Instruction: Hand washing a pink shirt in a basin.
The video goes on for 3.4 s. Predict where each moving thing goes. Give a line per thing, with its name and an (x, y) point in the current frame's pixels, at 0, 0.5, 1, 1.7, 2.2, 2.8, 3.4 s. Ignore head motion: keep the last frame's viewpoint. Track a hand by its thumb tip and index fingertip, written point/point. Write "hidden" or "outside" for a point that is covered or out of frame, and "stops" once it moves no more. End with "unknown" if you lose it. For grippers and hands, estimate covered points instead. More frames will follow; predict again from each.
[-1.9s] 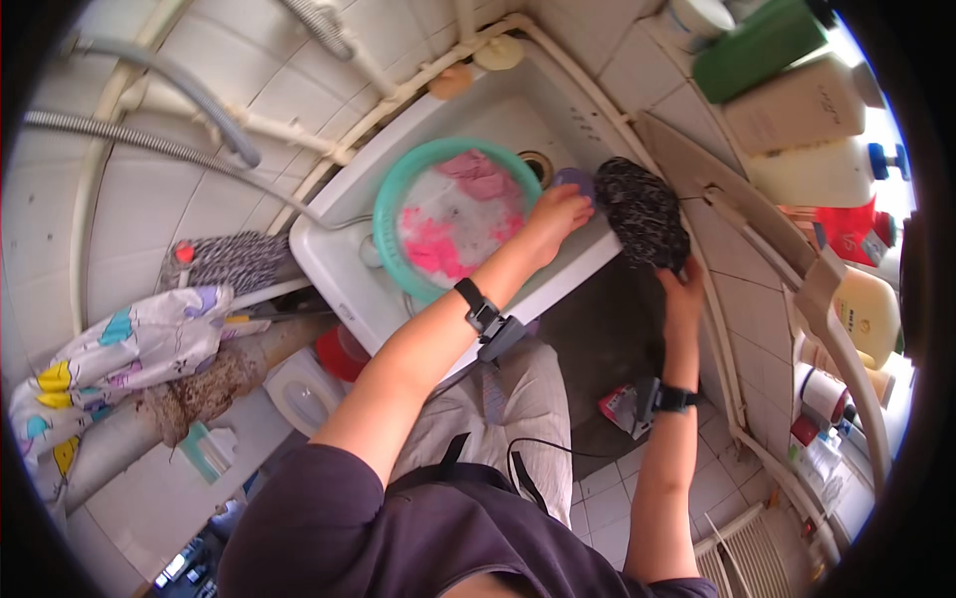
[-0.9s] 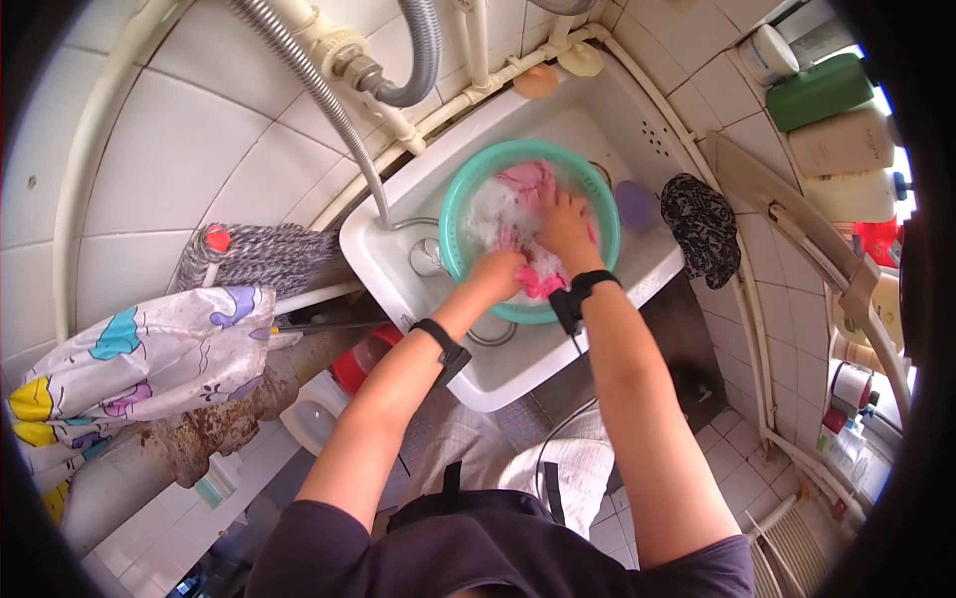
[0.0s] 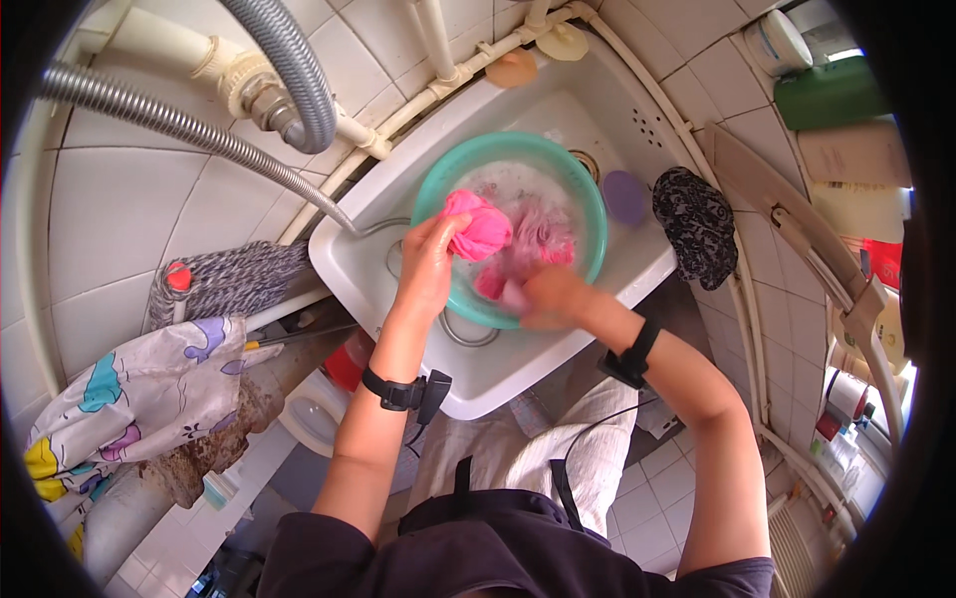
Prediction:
bright pink garment: (476, 226) (492, 198) (478, 236) (526, 204) (555, 185) (505, 195) (479, 222)
pale pink garment: (535, 245) (520, 264) (520, 264) (520, 264) (535, 274) (518, 257) (551, 245)
left hand: (459, 217)/(470, 216) (456, 211)/(452, 203) (453, 211)/(478, 213) (479, 178)/(489, 184) (539, 227)/(524, 201) (566, 288)/(565, 280) (438, 199)/(464, 195)
right hand: (525, 316)/(524, 292) (530, 195)/(535, 181) (446, 267)/(448, 249) (549, 172)/(553, 189) (579, 149)/(566, 167) (532, 155)/(513, 164) (450, 234)/(454, 224)

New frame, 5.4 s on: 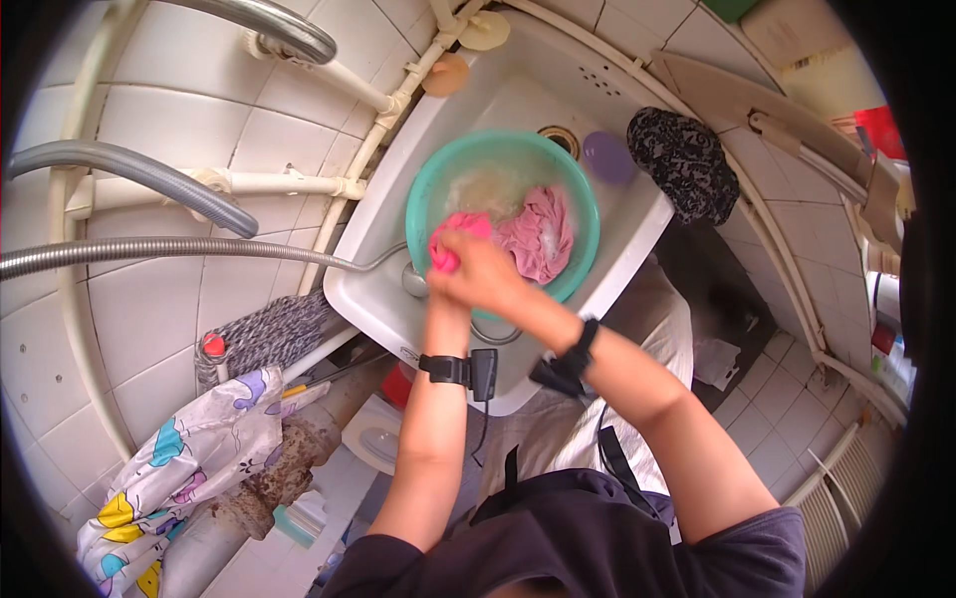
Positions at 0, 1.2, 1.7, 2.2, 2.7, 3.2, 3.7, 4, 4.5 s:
bright pink garment: (457, 239) (494, 188) (472, 213) (448, 243) (482, 248) (483, 198) (489, 187) (449, 239) (498, 252)
left hand: (446, 231)/(472, 217) (491, 217)/(469, 189) (500, 232)/(493, 208) (446, 213)/(475, 217) (454, 230)/(479, 218) (502, 228)/(491, 193) (494, 218)/(492, 210) (453, 215)/(474, 206) (456, 222)/(478, 212)
right hand: (450, 264)/(454, 253) (507, 191)/(511, 163) (503, 208)/(499, 197) (433, 262)/(446, 256) (464, 214)/(473, 220) (507, 199)/(508, 179) (496, 199)/(502, 188) (441, 262)/(452, 242) (465, 211)/(480, 220)

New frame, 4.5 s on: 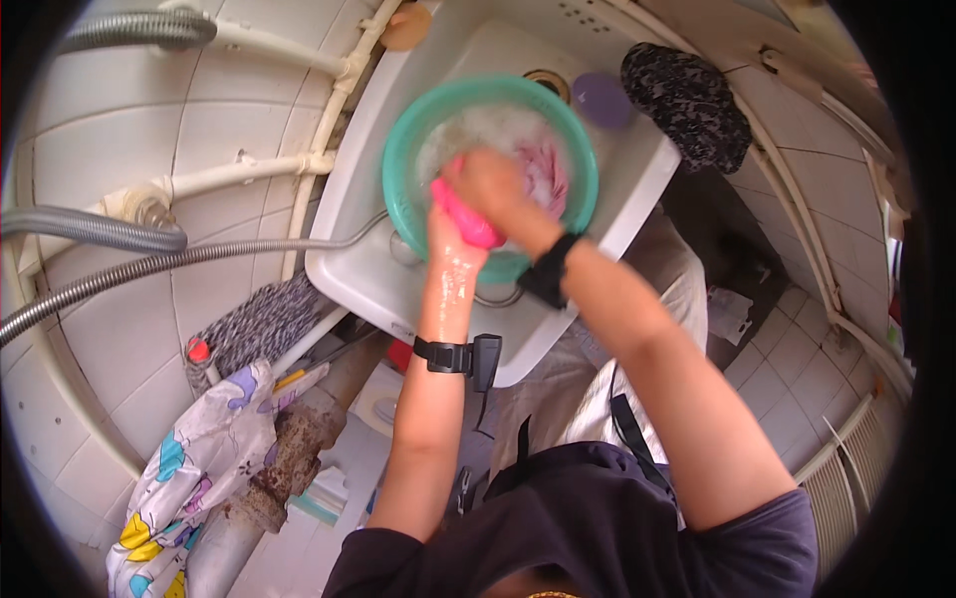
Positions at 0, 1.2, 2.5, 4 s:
bright pink garment: (468, 214) (435, 196) (377, 272) (712, 72)
left hand: (416, 187)/(439, 172) (422, 176)/(442, 162) (347, 214)/(401, 190) (468, 191)/(440, 156)
right hand: (423, 174)/(443, 180) (456, 237)/(450, 234) (372, 313)/(366, 273) (708, 98)/(724, 90)

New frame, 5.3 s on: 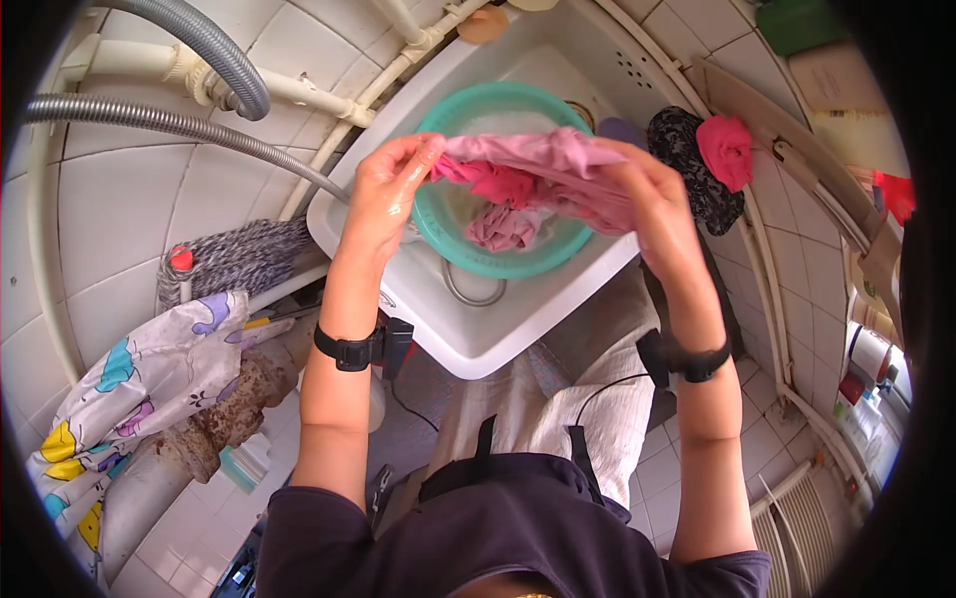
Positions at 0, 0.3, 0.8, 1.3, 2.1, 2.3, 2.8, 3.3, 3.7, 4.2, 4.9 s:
bright pink garment: (485, 178) (482, 173) (491, 106) (505, 130) (488, 159) (455, 170) (480, 187) (478, 161) (490, 131) (472, 188) (507, 161)
pale pink garment: (565, 169) (584, 187) (504, 208) (529, 207) (524, 226) stops
left hand: (436, 141)/(441, 152) (432, 147)/(438, 161) (440, 80)/(450, 96) (517, 211)/(496, 186) (459, 168)/(471, 163) (446, 163)/(477, 155) (467, 173)/(486, 169) (497, 193)/(477, 168) (514, 176)/(498, 153) (477, 167)/(483, 162) (484, 170)/(488, 179)
right hand: (617, 159)/(590, 157) (610, 174)/(580, 179) (514, 176)/(528, 144) (528, 105)/(520, 116) (497, 155)/(510, 134) (464, 206)/(470, 185) (474, 186)/(488, 191) (503, 151)/(505, 133) (513, 143)/(516, 125) (475, 204)/(502, 208) (538, 123)/(556, 123)

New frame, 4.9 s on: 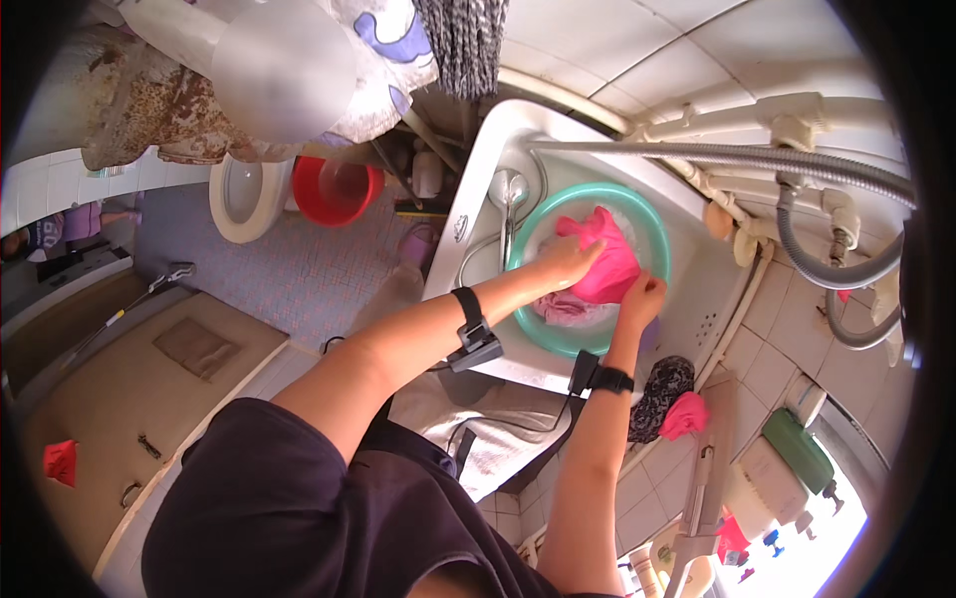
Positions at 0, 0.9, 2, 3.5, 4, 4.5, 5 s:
bright pink garment: (600, 257) (604, 233) (602, 231) (594, 226) (578, 246) (565, 263) (594, 253)
left hand: (600, 253)/(582, 249) (581, 267)/(588, 255) (575, 274)/(581, 260) (567, 268)/(569, 250) (575, 227)/(576, 234) (577, 240)/(585, 246) (583, 249)/(582, 225)
right hand: (636, 268)/(639, 280) (593, 259)/(610, 252) (592, 264)/(610, 254) (591, 253)/(612, 251) (583, 250)/(587, 246) (574, 261)/(576, 271) (633, 260)/(638, 266)

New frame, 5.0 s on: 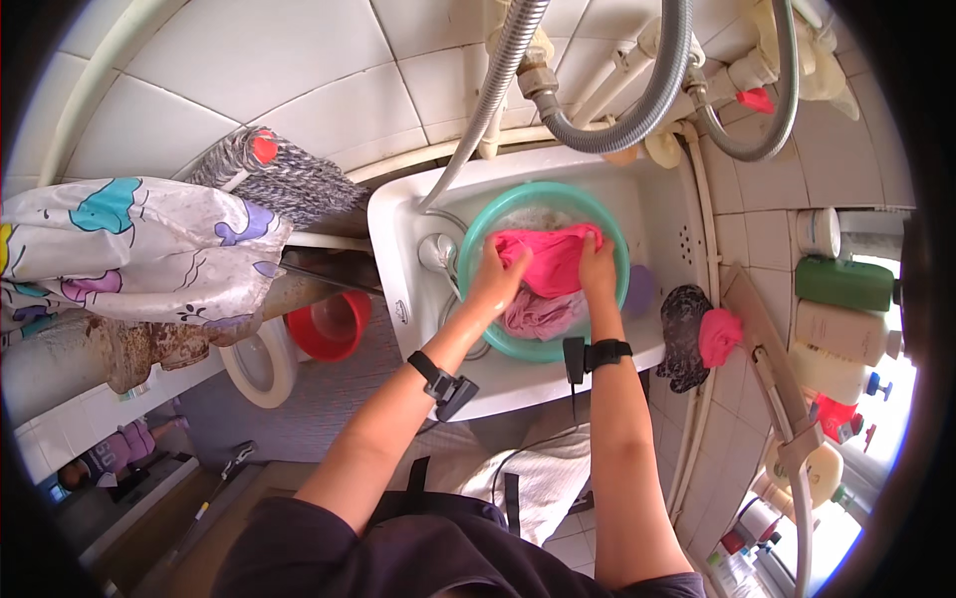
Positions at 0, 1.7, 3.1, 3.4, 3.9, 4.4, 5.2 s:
bright pink garment: (547, 257) (555, 272) (538, 254) (529, 263) (544, 286) (552, 280) (530, 256)
left hand: (530, 262)/(519, 242) (539, 242)/(552, 249) (516, 254)/(502, 251) (522, 268)/(499, 263) (535, 256)/(542, 261) (531, 260)/(543, 261) (534, 285)/(536, 262)
right hand: (587, 239)/(598, 239) (580, 247)/(586, 251) (564, 242)/(581, 226) (547, 241)/(553, 228) (528, 286)/(540, 282) (551, 261)/(557, 271) (552, 256)/(560, 239)

